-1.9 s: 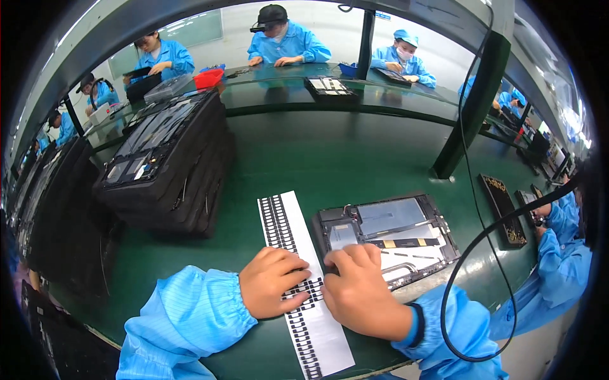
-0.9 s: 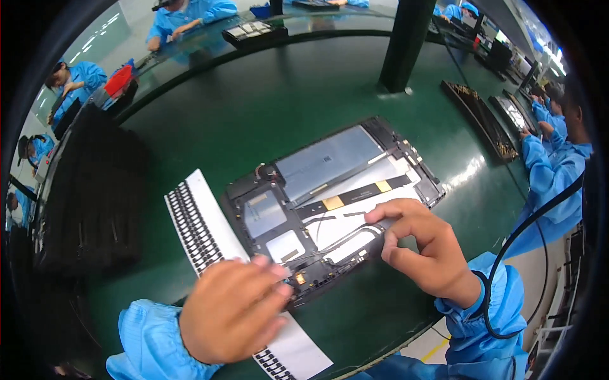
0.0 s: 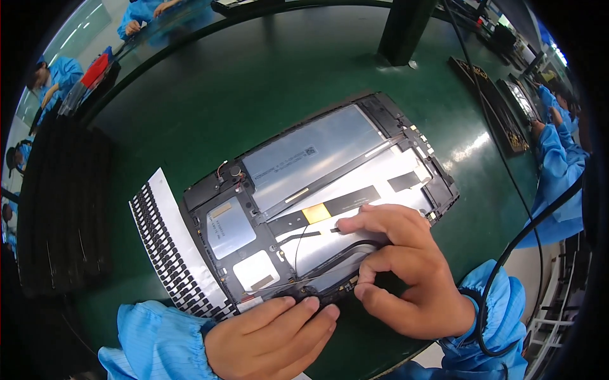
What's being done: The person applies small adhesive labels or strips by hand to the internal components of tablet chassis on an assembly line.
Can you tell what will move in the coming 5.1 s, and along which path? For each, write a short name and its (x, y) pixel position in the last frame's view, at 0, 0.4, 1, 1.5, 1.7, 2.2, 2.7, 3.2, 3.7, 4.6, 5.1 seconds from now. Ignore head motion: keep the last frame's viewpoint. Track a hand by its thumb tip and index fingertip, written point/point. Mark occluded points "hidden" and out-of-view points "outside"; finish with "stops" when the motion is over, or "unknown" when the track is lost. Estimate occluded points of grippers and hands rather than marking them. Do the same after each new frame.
left hand: (306, 346)/(325, 328) (316, 326)/(329, 311) (317, 324)/(329, 311) (224, 340)/(222, 313) (234, 348)/(222, 315) (231, 339)/(220, 304) (242, 342)/(241, 312) (355, 295)/(379, 272) (374, 298)/(397, 272) (383, 286)/(408, 259) (383, 285)/(409, 258)
right hand: (364, 289)/(375, 286) (378, 298)/(383, 287) (372, 293)/(371, 282) (346, 333)/(338, 331) (278, 350)/(275, 352) (243, 337)/(244, 329) (440, 231)/(438, 231) (428, 232)/(431, 230) (429, 237)/(432, 235) (429, 248)/(433, 233) (431, 248)/(440, 236)

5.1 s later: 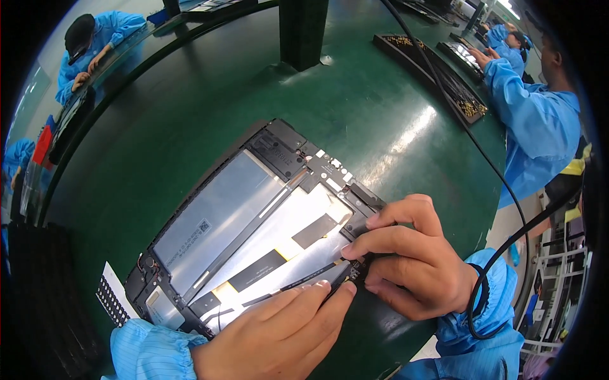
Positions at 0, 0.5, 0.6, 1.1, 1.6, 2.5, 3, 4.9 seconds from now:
left hand: (321, 336)/(340, 311) (322, 338)/(341, 310) (322, 338)/(341, 310) (321, 337)/(340, 310) (317, 336)/(333, 310) (294, 344)/(325, 308) (303, 324)/(328, 296) unknown
right hand: (375, 283)/(379, 274) (377, 273)/(376, 262) (375, 276)/(374, 264) (376, 278)/(375, 269) (374, 275)/(376, 270) (364, 253)/(367, 246) (354, 260)/(353, 250) unknown

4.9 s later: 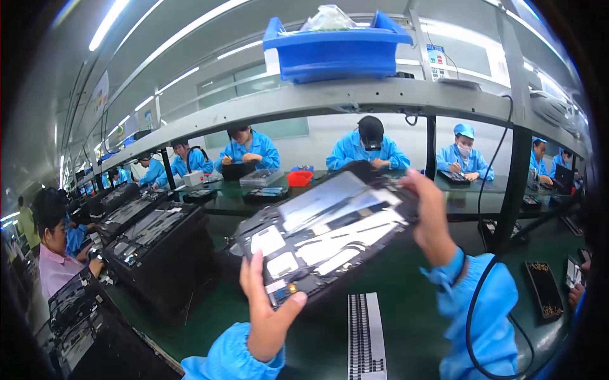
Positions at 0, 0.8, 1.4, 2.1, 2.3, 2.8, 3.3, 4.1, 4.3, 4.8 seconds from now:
open tablet chassis on foam tray: (325, 231) (267, 228) (263, 226) (290, 196) (281, 196) (274, 194) (266, 192) stops
stack of black foam trays with tablets: (262, 261) (262, 261) (262, 261) (295, 230) (285, 227) (278, 225) (272, 221) stops
open tablet chassis on foam tray: (497, 231) (497, 231) (497, 231) (497, 231) (497, 231) (497, 231) (497, 231) (461, 236) (461, 234) (447, 230)
left hand: (298, 297)/(257, 254) (252, 269)/(234, 250) (284, 316)/(241, 296) (259, 242)/(262, 238) (248, 229)/(249, 224) (244, 198)/(223, 199) (339, 301)/(331, 266) (407, 286)/(411, 273) (423, 259)/(417, 241) (433, 249)/(430, 234)
right hand: (407, 174)/(399, 181) (318, 177)/(314, 191) (328, 227)/(331, 217) (335, 260)/(345, 247) (323, 266)/(330, 249) (316, 272)/(319, 252) (351, 266)/(352, 253) (470, 240)/(480, 240) (473, 237)/(480, 241) (477, 235)/(476, 236)

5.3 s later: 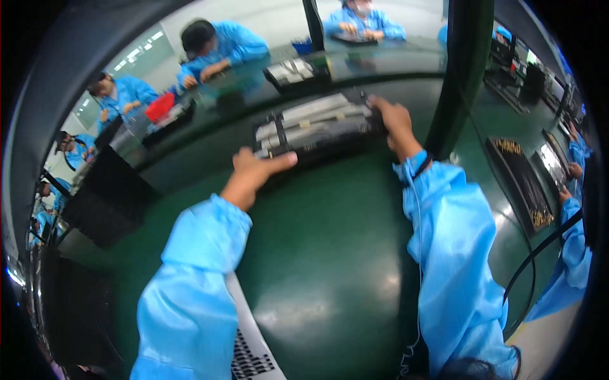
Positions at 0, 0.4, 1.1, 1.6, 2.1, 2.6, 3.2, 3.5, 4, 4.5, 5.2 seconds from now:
open tablet chassis on foam tray: (319, 126) (334, 213) (368, 274) stops
left hand: (289, 158)/(259, 152) (244, 329)/(217, 267) (286, 365)/(283, 328) (278, 363)/(278, 325) outside/(316, 367) outside/(336, 372) (342, 374)/(355, 359) (342, 373)/(355, 358) (337, 373)/(355, 363) outside/(284, 361) outside/(283, 354)
right hand: (373, 95)/(378, 109) (435, 166)/(436, 173) (302, 357)/(304, 354) (284, 349)/(291, 339) (400, 347)/(402, 345) (389, 351)/(394, 347) (397, 352)/(401, 344) (395, 354)/(391, 343) (396, 354)/(392, 343) outside outside

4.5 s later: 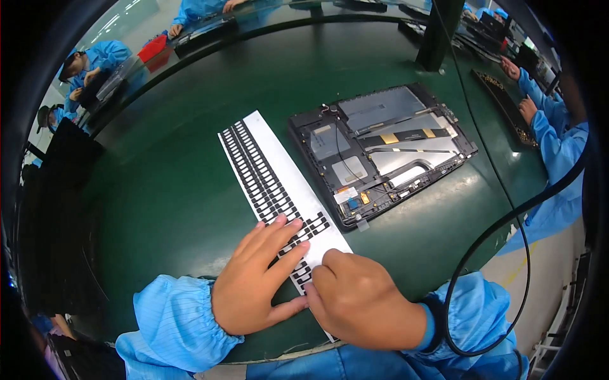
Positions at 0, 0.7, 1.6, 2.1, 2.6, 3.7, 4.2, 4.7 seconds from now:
open tablet chassis on foam tray: (383, 152) (383, 152) (383, 152) (383, 152) (383, 152) (383, 152) (384, 155) (273, 123)
left hand: (301, 299)/(306, 247) (295, 294)/(301, 243) (413, 219)/(428, 196) (427, 208)/(440, 191) (430, 202)/(444, 187) (392, 201)/(421, 156) (337, 147)/(327, 112) (180, 156)/(185, 145)
right hand: (317, 291)/(324, 289) (326, 277)/(336, 270) (459, 182)/(463, 179) (459, 182)/(461, 178) (459, 188)/(460, 174) (455, 154)/(455, 148) (448, 139)/(450, 140) (365, 41)/(352, 39)

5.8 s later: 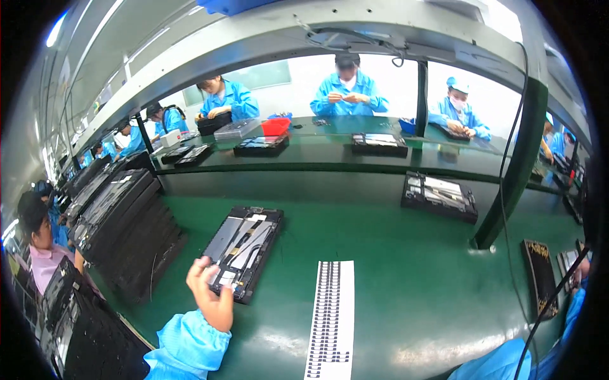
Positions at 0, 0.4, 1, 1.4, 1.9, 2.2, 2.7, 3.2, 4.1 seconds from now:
open tablet chassis on foam tray: (440, 197) (440, 197) (440, 197) (408, 187) (406, 174) (424, 222) (419, 315) stops
left hand: (225, 286)/(215, 269) (257, 320)/(260, 315) (385, 227)/(381, 212) (392, 203)/(371, 186) (372, 188)/(357, 173) (362, 273)/(354, 231) (321, 354)/(329, 325) (329, 353)/(341, 326) outside/(380, 374)

